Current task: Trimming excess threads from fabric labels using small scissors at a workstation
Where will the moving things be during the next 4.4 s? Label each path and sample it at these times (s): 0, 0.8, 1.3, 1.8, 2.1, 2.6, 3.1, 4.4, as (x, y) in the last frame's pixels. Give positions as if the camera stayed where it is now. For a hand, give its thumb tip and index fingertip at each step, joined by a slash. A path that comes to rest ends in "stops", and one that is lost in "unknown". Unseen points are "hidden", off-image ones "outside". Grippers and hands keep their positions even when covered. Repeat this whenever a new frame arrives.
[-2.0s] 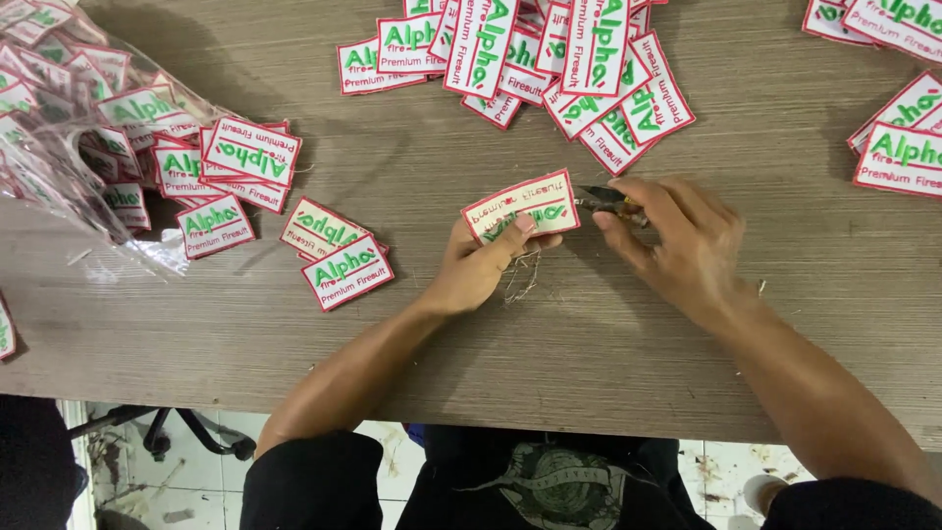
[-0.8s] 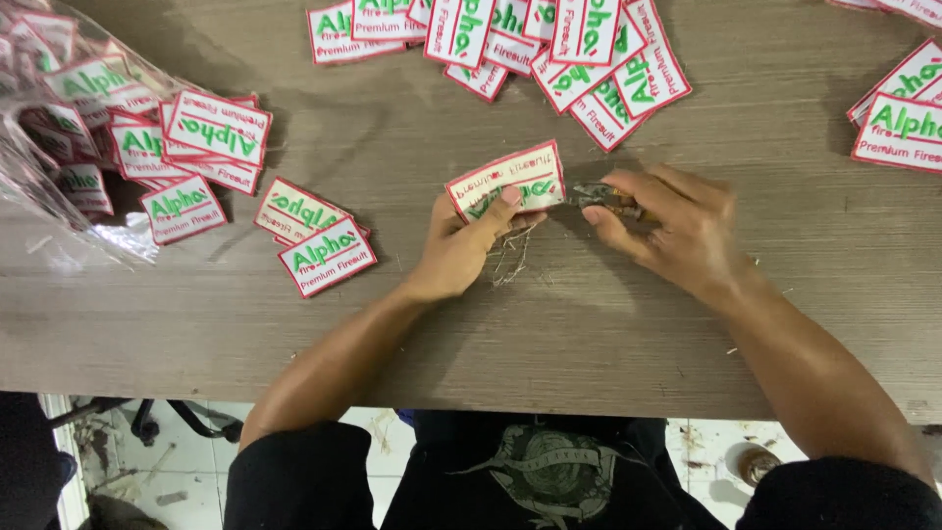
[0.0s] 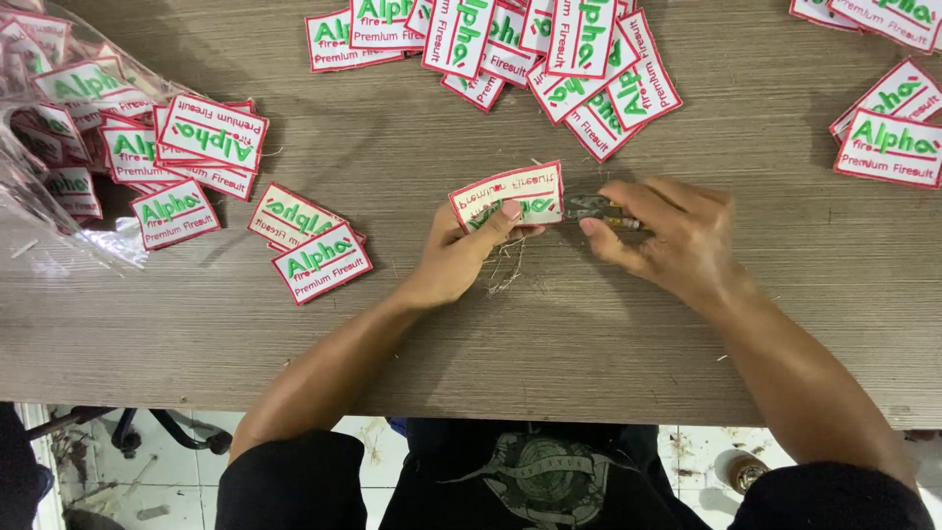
yellow-handled thread snips: (609, 213) (607, 221) (601, 219) (597, 217) (660, 171) hidden hidden (602, 212)
left hand: (521, 206)/(533, 189) (521, 208)/(535, 191) (524, 208)/(538, 191) (537, 227)/(540, 193) (538, 228)/(548, 204) (518, 205)/(523, 184) (528, 202)/(532, 176) (543, 218)/(542, 212)
right hand: (585, 212)/(606, 194) (582, 226)/(603, 203) (577, 216)/(600, 205) (554, 221)/(577, 206) (612, 159)/(609, 171) (614, 175)/(586, 195) (575, 195)/(567, 218) (574, 211)/(599, 191)

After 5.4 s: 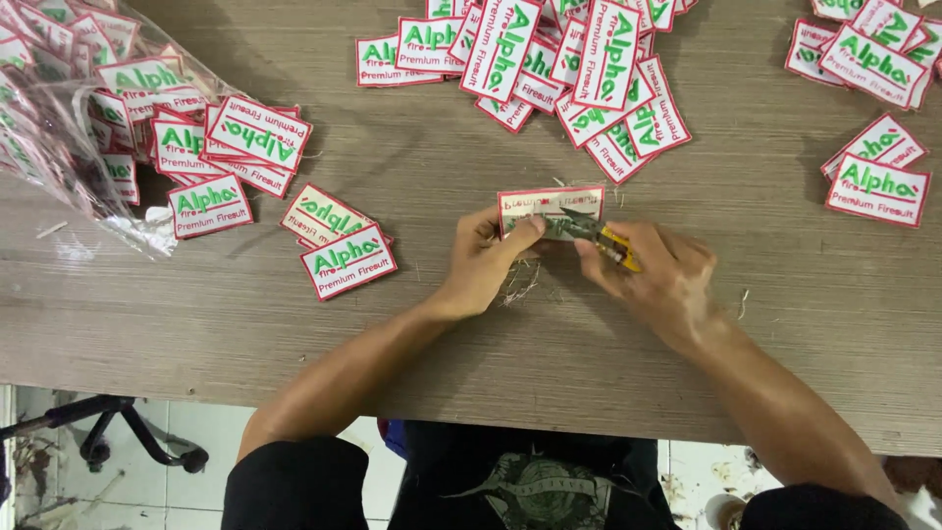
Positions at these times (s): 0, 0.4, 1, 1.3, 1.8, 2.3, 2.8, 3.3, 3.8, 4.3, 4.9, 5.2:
red-bordered Alpha fabric label: (551, 215) (552, 207) (559, 214) (558, 216) (559, 215) (559, 235) (601, 186) (581, 234) (581, 260) (583, 242) (560, 227) (558, 229)
yellow-handled thread snips: (606, 240) (613, 239) (608, 238) (643, 215) (634, 226) (637, 236) (675, 202) (632, 234) (623, 245) (633, 237) (613, 226) (610, 225)
left hand: (553, 214)/(552, 219) (555, 215)/(561, 212) (555, 238)/(554, 230) (553, 248)/(564, 221) (458, 158)/(483, 143) (528, 211)/(535, 185) (523, 195)/(531, 175) (555, 233)/(559, 211) (551, 240)/(554, 220) (507, 188)/(518, 173) (558, 224)/(551, 204) (561, 226)/(550, 197)
right hand: (582, 238)/(611, 227) (584, 237)/(619, 228) (577, 237)/(607, 225) (615, 213)/(639, 195) (602, 221)/(609, 242) (591, 233)/(599, 252) (636, 198)/(651, 226) (603, 240)/(632, 218) (588, 240)/(613, 231) (598, 230)/(609, 251) (598, 236)/(609, 224) (585, 226)/(611, 216)

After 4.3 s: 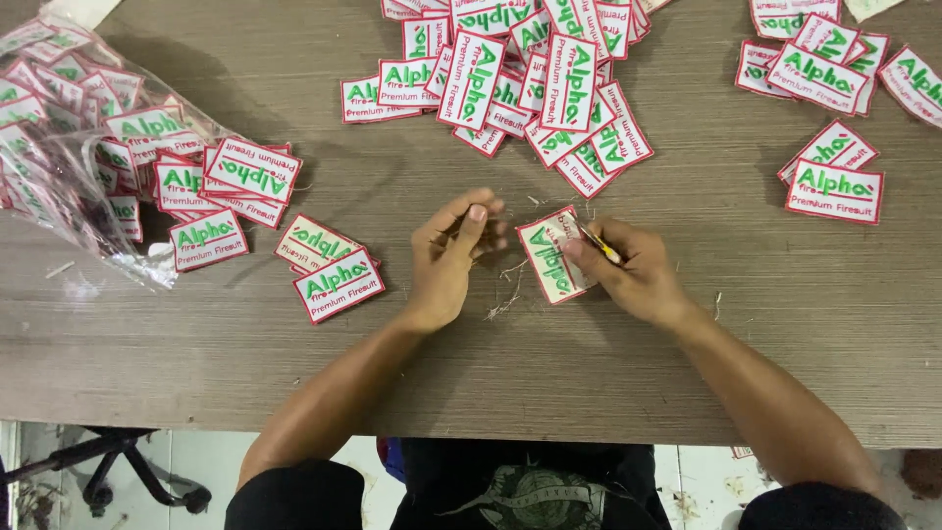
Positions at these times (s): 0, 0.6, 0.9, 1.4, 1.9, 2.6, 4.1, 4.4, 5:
red-bordered Alpha fabric label: (558, 255) (534, 241) (533, 244) (530, 235) (532, 242) (544, 249) (548, 265) (550, 263) (547, 270)
yellow-handled thread snips: (603, 247) (584, 238) (580, 237) (585, 245) (577, 249) (601, 240) (586, 247) (586, 242) (600, 246)
left hand: (481, 207)/(492, 193) (532, 239)/(526, 221) (534, 240)/(524, 214) (526, 237)/(519, 221) (533, 242)/(524, 223) (544, 249)/(539, 225) (539, 249)/(537, 230) stops
right hand: (570, 242)/(582, 262) (570, 248)/(581, 236) (556, 239)/(581, 229) (561, 248)/(584, 248) (549, 248)/(573, 247) (571, 246)/(578, 240) (567, 249)/(584, 243) (566, 247)/(587, 241) (576, 243)/(596, 253)

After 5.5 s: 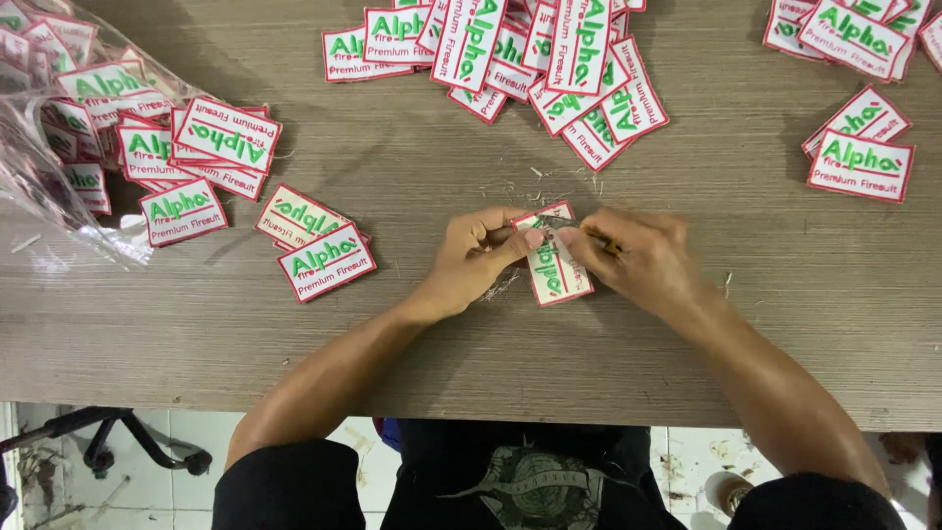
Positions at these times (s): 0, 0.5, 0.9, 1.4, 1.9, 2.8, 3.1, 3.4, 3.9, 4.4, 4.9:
red-bordered Alpha fabric label: (553, 253) (544, 254) (536, 269) (568, 203) (561, 255) (554, 256) (557, 255) (559, 260) (552, 245) (568, 206) (589, 188)
yellow-handled thread snips: (592, 237) (595, 239) (590, 251) (605, 257) (618, 241) (595, 237) (602, 229) (597, 235) (608, 235) (635, 215) (624, 206)
left hand: (545, 234)/(546, 216) (547, 259)/(529, 168) (552, 266)/(551, 230) (532, 244)/(538, 214) (537, 235)/(539, 221) (533, 224)/(534, 211) (542, 223)/(541, 211) (538, 237)/(536, 220) (518, 213)/(525, 211) (552, 242)/(554, 234) (525, 245)/(510, 190)
right hand: (565, 228)/(590, 244) (555, 235)/(572, 252) (555, 247)/(573, 263) (595, 249)/(600, 231) (577, 227)/(584, 221) (569, 221)/(574, 249) (576, 218)/(583, 244) (568, 224)/(578, 248) (574, 229)/(582, 243) (600, 199)/(604, 218) (585, 209)/(594, 216)

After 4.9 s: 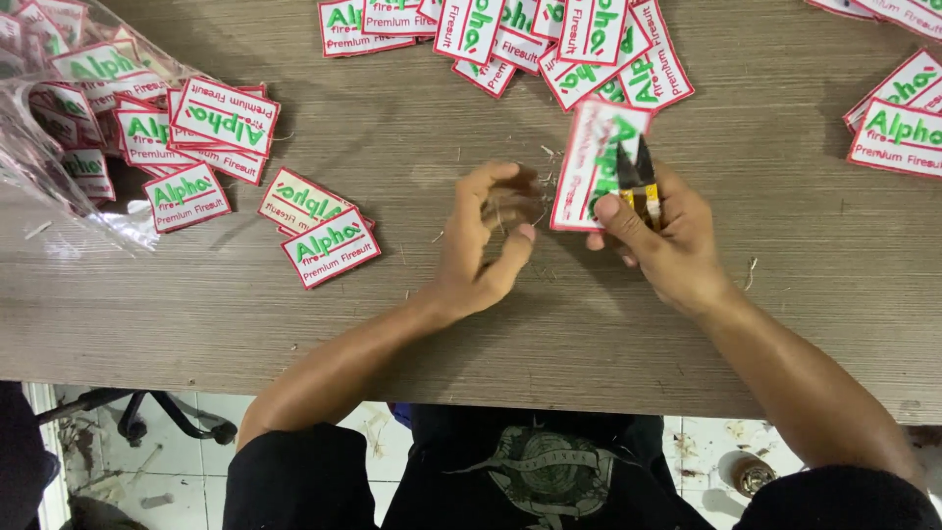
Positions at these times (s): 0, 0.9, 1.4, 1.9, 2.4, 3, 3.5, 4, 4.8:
red-bordered Alpha fabric label: (601, 166) (567, 222) (520, 209) (522, 215) (524, 219) (527, 219) (529, 220) (519, 217) (522, 253)
yellow-handled thread snips: (639, 185) (637, 207) (606, 215) (600, 222) (596, 220) (595, 220) (599, 221) (602, 218) (612, 224)
left hand: (530, 230)/(515, 170) (562, 254)/(557, 238) (545, 216)/(535, 203) (545, 214)/(539, 208) (550, 217)/(544, 210) (552, 219)/(545, 212) (557, 220)/(548, 211) (535, 212)/(538, 197) (552, 226)/(552, 218)
right hand: (596, 189)/(606, 196) (591, 203)/(604, 203) (588, 210)/(589, 222) (577, 215)/(588, 228) (576, 215)/(583, 228) (570, 211)/(581, 231) (570, 207)/(581, 231) (569, 217)/(565, 224) (582, 215)/(600, 222)

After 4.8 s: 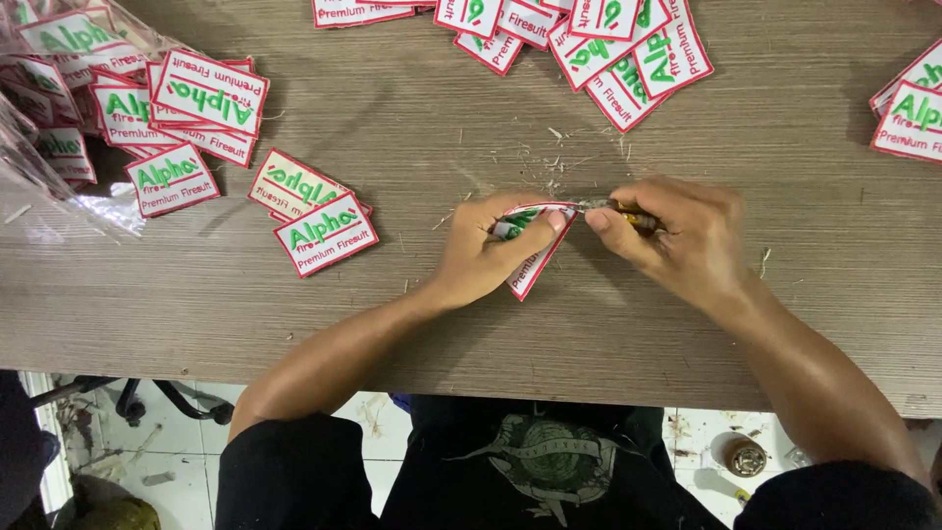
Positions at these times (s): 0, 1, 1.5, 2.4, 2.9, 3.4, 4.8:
red-bordered Alpha fabric label: (530, 244) (536, 238) (554, 238) (599, 184) (529, 185) (518, 184) (637, 5)
yellow-handled thread snips: (626, 215) (638, 212) (640, 210) (688, 144) (662, 174) (638, 202) (665, 188)
left hand: (562, 217)/(562, 208) (567, 213)/(563, 210) (519, 176)/(548, 245) (567, 222)/(568, 208) (552, 203)/(539, 178) (557, 190)/(535, 170) (336, 256)/(306, 227)
right hand: (595, 206)/(613, 213) (598, 194)/(617, 217) (588, 202)/(603, 205) (648, 147)/(654, 155) (634, 154)/(606, 190) (595, 172)/(595, 204) (629, 185)/(616, 183)

